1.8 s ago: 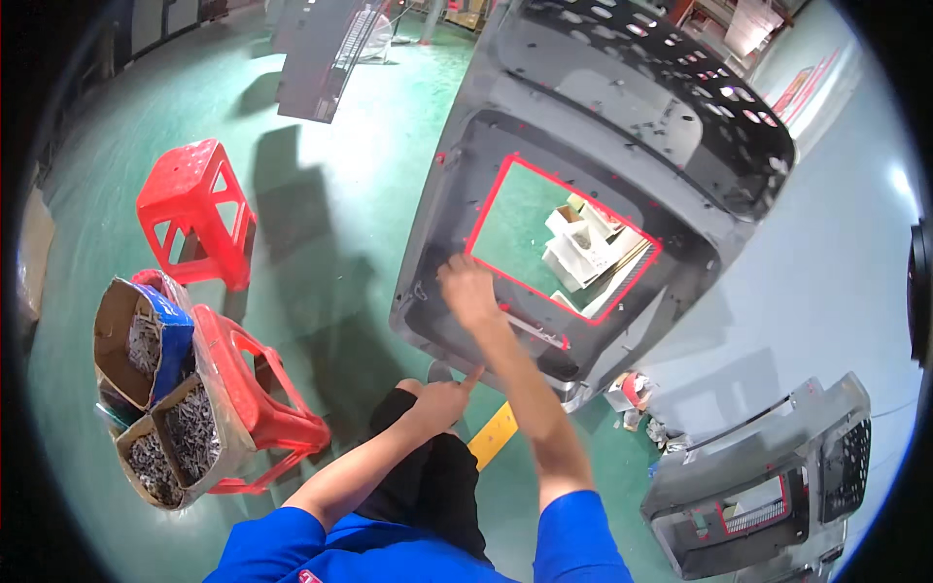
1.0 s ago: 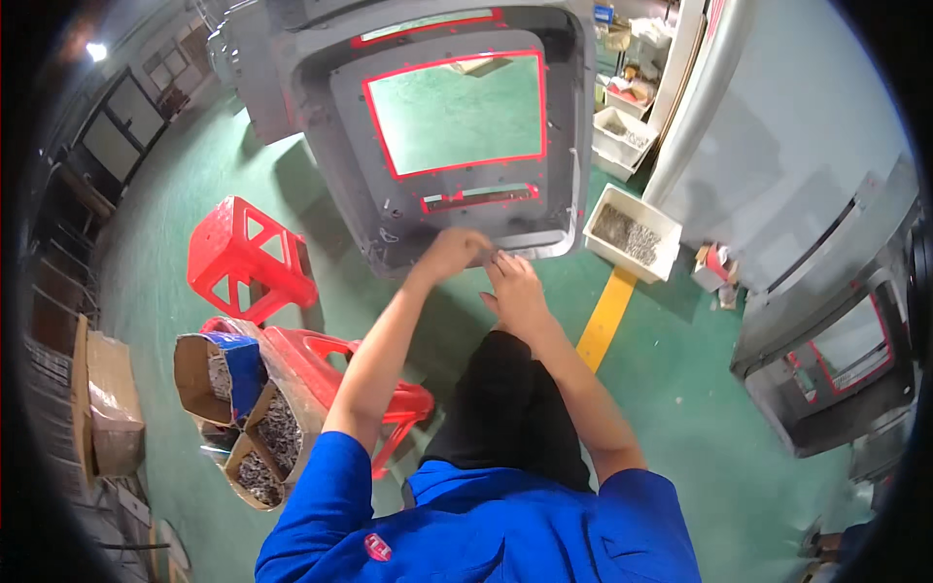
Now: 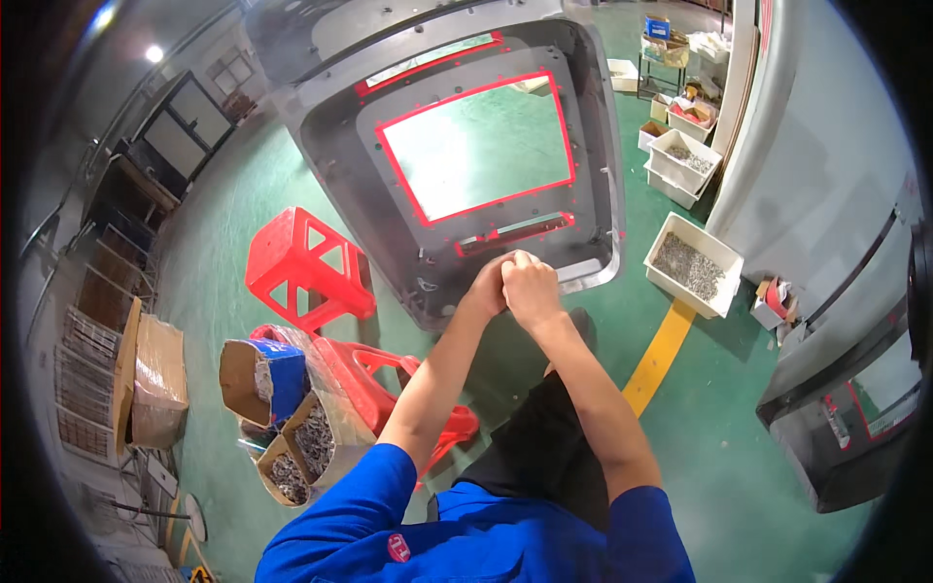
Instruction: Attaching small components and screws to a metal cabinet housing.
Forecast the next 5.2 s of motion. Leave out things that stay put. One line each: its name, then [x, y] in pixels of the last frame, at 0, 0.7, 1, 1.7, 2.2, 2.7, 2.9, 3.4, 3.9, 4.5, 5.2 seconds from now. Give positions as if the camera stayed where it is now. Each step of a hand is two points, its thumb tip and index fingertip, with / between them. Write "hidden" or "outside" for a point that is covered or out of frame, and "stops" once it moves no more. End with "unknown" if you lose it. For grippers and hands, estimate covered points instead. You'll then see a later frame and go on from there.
gray metal housing with red-edged window: [464, 146] [468, 115] [452, 119] [393, 117] [399, 129] [407, 133] [404, 143] [388, 140] [393, 137] [369, 138] [369, 138]
handful of small screws: [506, 276] [523, 278] [515, 283] [486, 282] [475, 274] [469, 256] [466, 260] [449, 244] [423, 238] [499, 341] [587, 437]
left hand: [516, 249]/[525, 253] [533, 262]/[540, 269] [523, 276]/[533, 272] [498, 260]/[517, 268] [485, 250]/[504, 260] [483, 241]/[486, 251] [480, 250]/[496, 248] [467, 239]/[480, 245] [439, 230]/[451, 235] [507, 310]/[524, 306] [598, 415]/[605, 425]
right hand: [509, 276]/[511, 270] [537, 265]/[528, 253] outside outside [447, 98]/[451, 88] [476, 235]/[476, 230] [495, 109]/[497, 102] [488, 56]/[487, 47] [451, 61]/[456, 54] [510, 337]/[518, 324] [611, 414]/[612, 408]

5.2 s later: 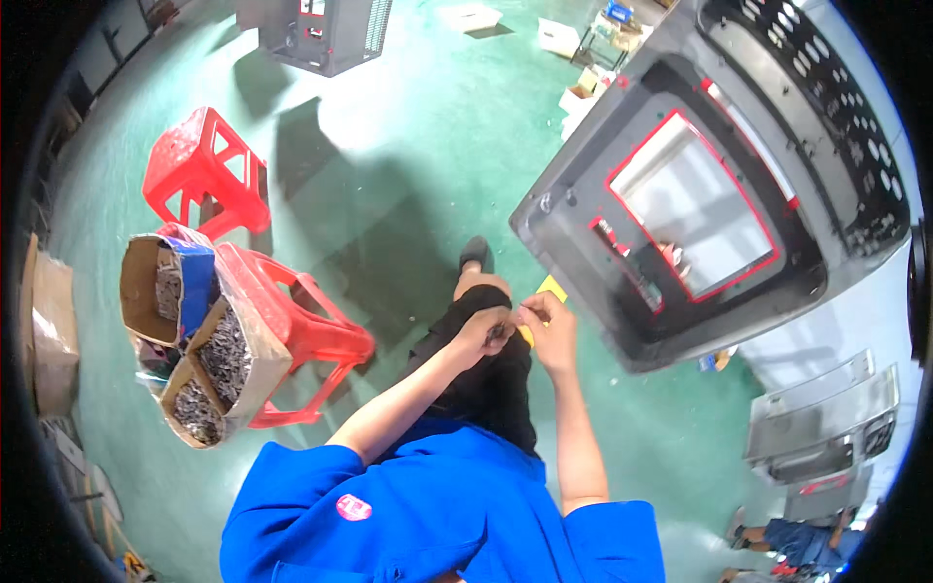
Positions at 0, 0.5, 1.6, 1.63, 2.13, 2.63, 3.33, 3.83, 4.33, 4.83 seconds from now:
gray metal housing with red-edged window: [714, 189] [714, 189] [714, 189] [714, 189] [656, 145] [592, 165] [570, 147] [562, 129] [558, 115] [535, 88]
handful of small screws: [496, 335] [487, 345] [489, 351] [489, 352] [492, 350] [482, 348] [498, 277] [508, 281] [506, 292] [505, 289]
left hand: [507, 314]/[513, 324] [501, 320]/[507, 333] [504, 335]/[515, 341] [505, 336]/[517, 341] [506, 332]/[510, 342] [495, 322]/[484, 350] [523, 264]/[529, 240] [527, 270]/[538, 240] [526, 282]/[537, 253] [527, 276]/[534, 247]
right hand: [524, 310]/[525, 304] [519, 297]/[520, 291] [880, 181]/[881, 174] [878, 178]/[880, 170] [862, 146]/[863, 139] [619, 290]/[625, 285] [616, 274]/[617, 271] [630, 258]/[634, 259] [628, 260]/[634, 251] [624, 239]/[630, 237]

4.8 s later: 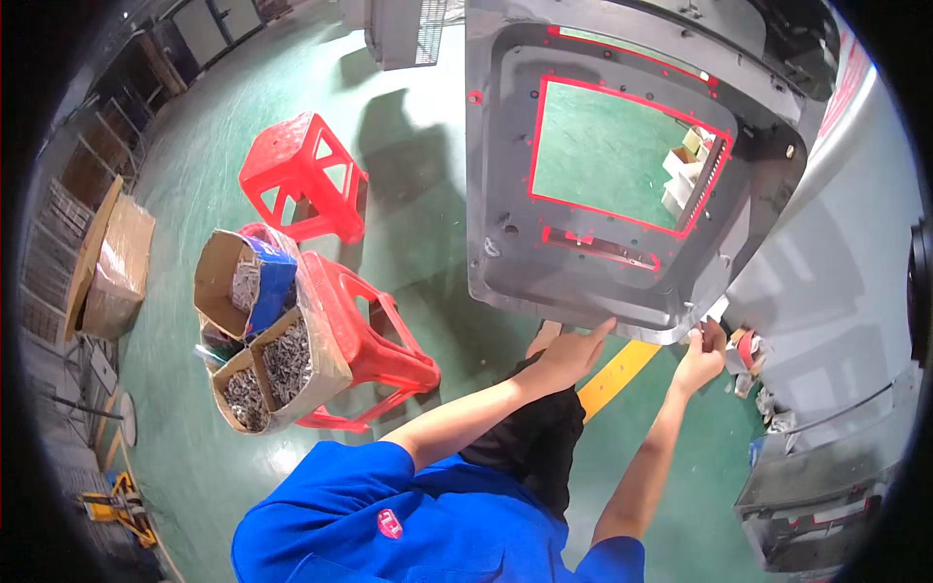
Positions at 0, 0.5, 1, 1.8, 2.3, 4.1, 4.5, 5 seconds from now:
gray metal housing with red-edged window: [630, 157] [489, 25] stops
gray metal housing with red-edged window: [816, 503] [816, 503] [816, 503] [816, 503] [816, 503] [788, 496] [791, 474] [798, 477]
handful of small screws: [574, 357] [555, 382] [549, 413] [557, 427] [567, 456] [687, 401] [675, 386] [677, 402]
left hand: [598, 348]/[610, 320] [574, 355]/[586, 355] [567, 390]/[573, 396] [574, 416]/[580, 425] [584, 449]/[587, 457] [708, 406]/[706, 401] [695, 390]/[690, 382] [697, 406]/[690, 400]
right hand: [700, 325]/[706, 323] [559, 379]/[564, 369] [560, 410]/[562, 405] [634, 430]/[643, 429] [649, 489]/[651, 488] [697, 428]/[698, 429] [695, 402]/[695, 404] [692, 411]/[691, 413]

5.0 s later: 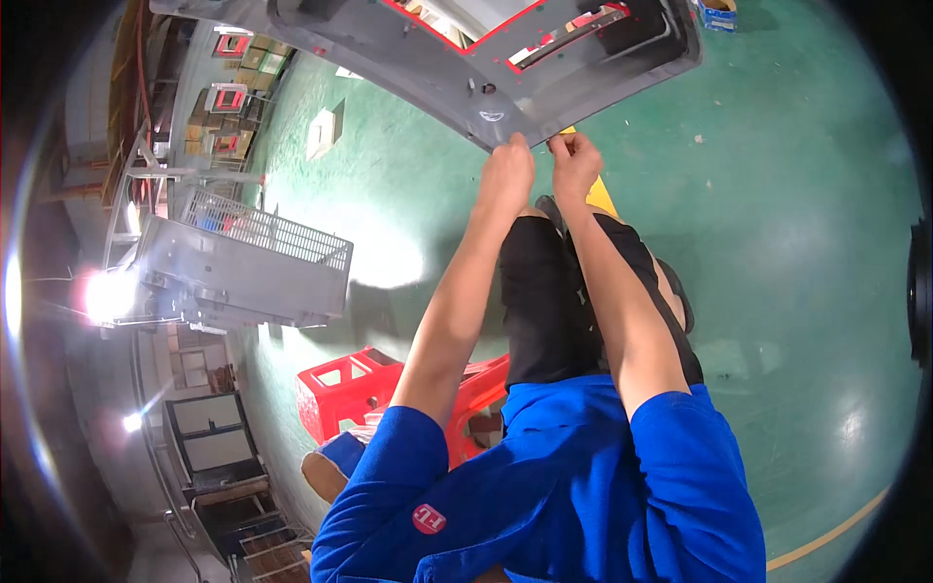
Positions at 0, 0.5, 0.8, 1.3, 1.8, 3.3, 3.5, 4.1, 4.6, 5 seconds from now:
gray metal housing with red-edged window: [488, 41] [453, 25] [440, 22] outside outside outside outside [422, 4] outside outside
handful of small screws: [513, 171] [548, 145] [552, 106] [568, 102] [571, 97] [570, 89] [562, 86] [569, 84] [555, 83] [539, 91]
left hand: [525, 146]/[518, 153] [572, 119]/[571, 150] [570, 78]/[580, 94] [589, 84]/[586, 102] [578, 70]/[596, 75] [572, 62]/[587, 75] [560, 65]/[575, 70] [569, 57]/[582, 68] [562, 54]/[577, 71] [527, 59]/[555, 84]
right hand: [553, 141]/[559, 140] [589, 136]/[587, 133] [659, 93]/[659, 93] [648, 81]/[650, 79] [641, 65]/[647, 65] [649, 5]/[655, 3] [636, 5]/[641, 4] [634, 5]/[636, 0] [567, 57]/[557, 51] outside

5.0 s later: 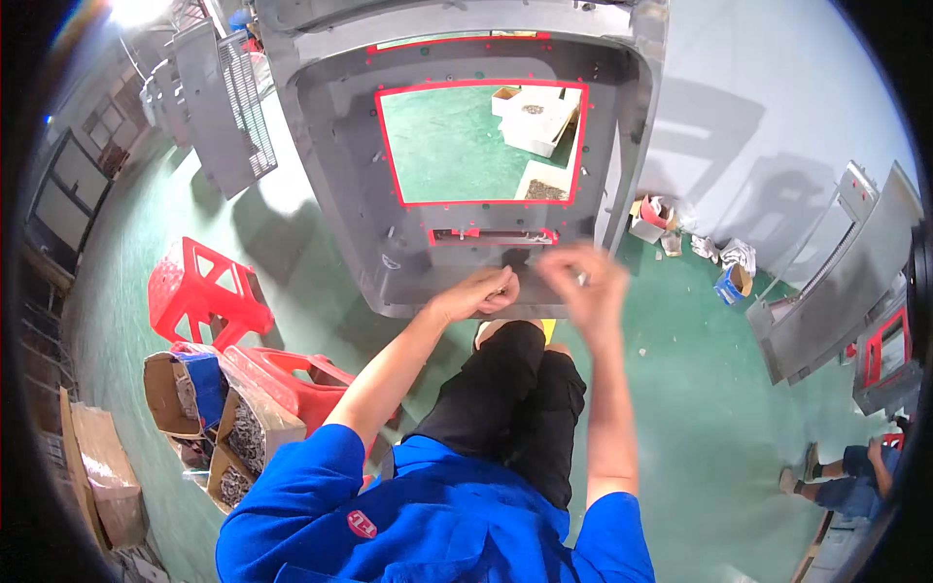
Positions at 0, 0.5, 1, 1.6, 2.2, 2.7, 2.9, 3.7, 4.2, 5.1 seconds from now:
gray metal housing with red-edged window: [474, 138] [462, 144] [441, 111] [383, 101] [326, 113] [340, 103] [333, 97] [286, 102] [316, 93] [247, 108]
handful of small screws: [493, 294] [500, 295] [496, 285] [477, 274] [459, 255] [474, 237] [472, 236] [462, 224] [434, 245] [386, 231]
left hand: [509, 269]/[508, 297] [519, 287]/[536, 295] [511, 277]/[530, 277] [498, 261]/[503, 272] [472, 231]/[469, 252] [477, 214]/[484, 233] [476, 224]/[489, 223] [462, 207]/[470, 205] [433, 215]/[442, 216] [387, 212]/[392, 216]
right hand: [550, 265]/[554, 260] [661, 123]/[665, 114] [640, 110]/[640, 97] [600, 89]/[593, 76] [464, 223]/[461, 217] [473, 169]/[470, 165] [302, 51]/[304, 40] [264, 61]/[257, 52] [430, 237]/[432, 236] outside

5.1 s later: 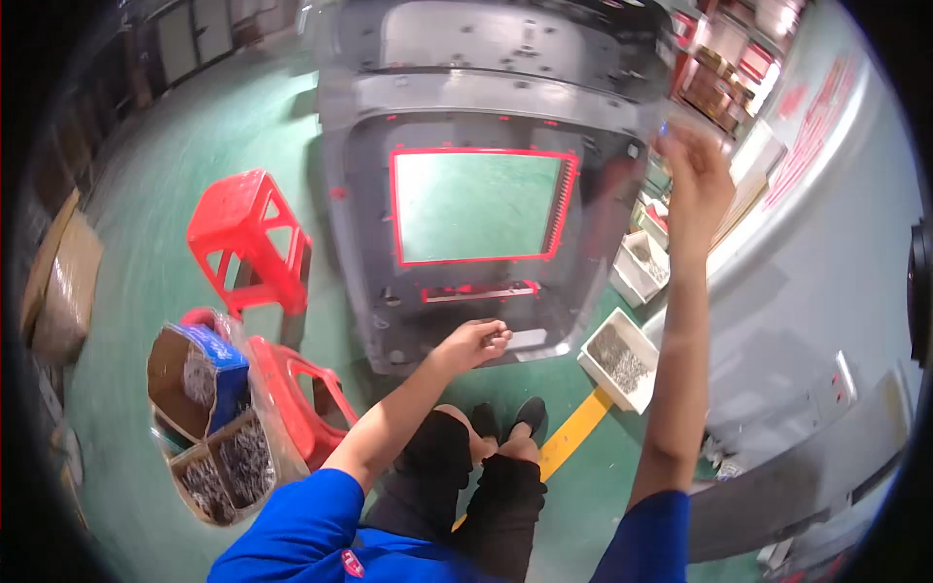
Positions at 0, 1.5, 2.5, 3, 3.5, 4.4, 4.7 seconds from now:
gray metal housing with red-edged window: [488, 182] [569, 234] [535, 223] [535, 223] [535, 223] hidden hidden
handful of small screws: [488, 340] [449, 327] [548, 531] [535, 510] [534, 503] [541, 502] [559, 477]
left hand: [499, 323]/[502, 330] [462, 317]/[472, 320] [553, 517]/[566, 518] [541, 496]/[556, 494] [543, 483]/[555, 485] [554, 480]/[567, 483] [563, 463]/[578, 451]
right hand: [670, 139]/[671, 127] [524, 344]/[525, 339] [594, 542]/[597, 536] [889, 362]/[895, 354] [886, 336]/[894, 335] [589, 492]/[592, 490] [611, 463]/[615, 467]

